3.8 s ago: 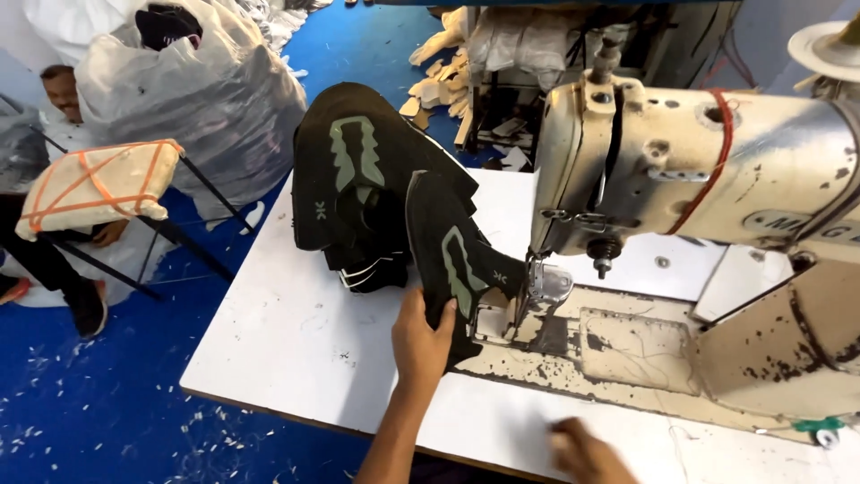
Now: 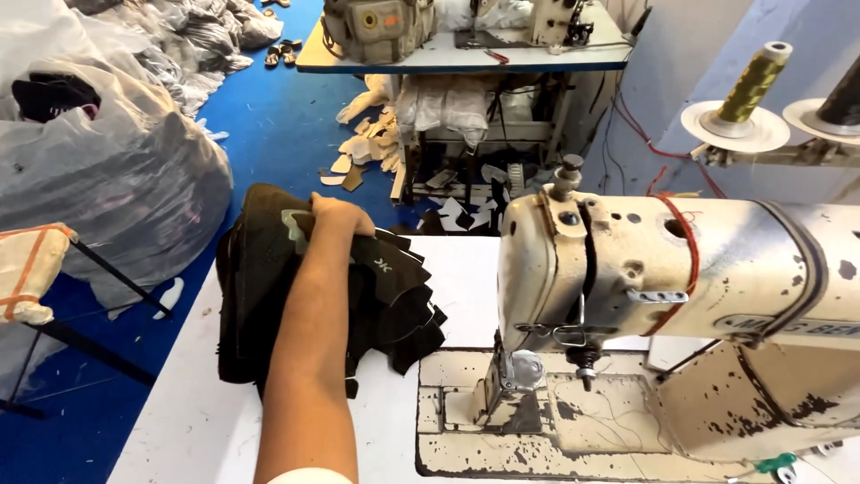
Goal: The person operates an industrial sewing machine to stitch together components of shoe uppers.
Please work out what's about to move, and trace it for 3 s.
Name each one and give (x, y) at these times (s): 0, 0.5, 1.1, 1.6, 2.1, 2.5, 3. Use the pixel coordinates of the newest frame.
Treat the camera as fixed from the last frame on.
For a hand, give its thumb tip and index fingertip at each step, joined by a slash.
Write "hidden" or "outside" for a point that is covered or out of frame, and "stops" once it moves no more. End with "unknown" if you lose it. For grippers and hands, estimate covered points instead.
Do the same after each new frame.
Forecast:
black shoe upper with grey-green trim: (336, 269) (323, 275) (319, 276) (293, 333) (288, 358) (288, 358) (261, 346)
stack of black shoe uppers: (322, 296) (318, 303) (316, 305) (293, 356) (302, 370) (293, 356) (295, 359)
left hand: (366, 230)/(352, 223) (378, 240)/(358, 224) (394, 248)/(379, 238) (397, 315)/(400, 290) (338, 248)/(329, 207) (204, 409)/(164, 372) (216, 415)/(192, 398)

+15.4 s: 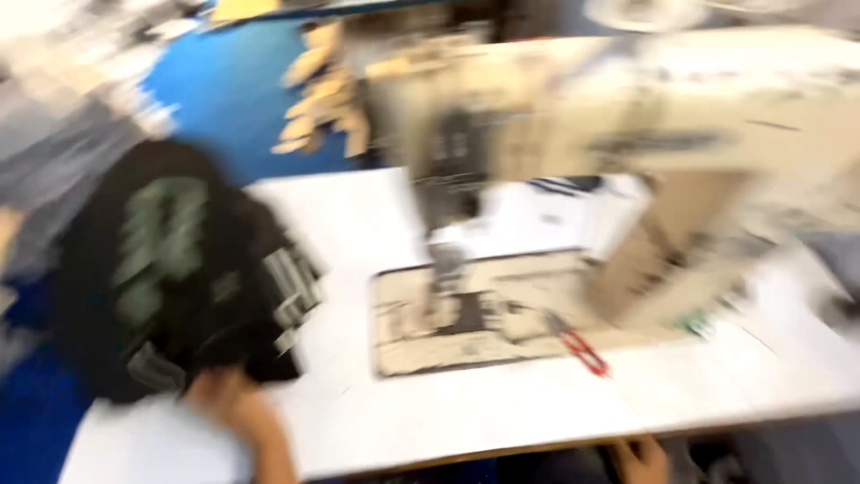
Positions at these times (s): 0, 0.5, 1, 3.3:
black shoe upper with grey-green trim: (164, 249) hidden hidden (156, 279)
stack of black shoe uppers: (181, 276) (249, 266) stops
right hand: (609, 450)/(613, 440) (625, 447)/(631, 427) outside (503, 442)/(507, 411)

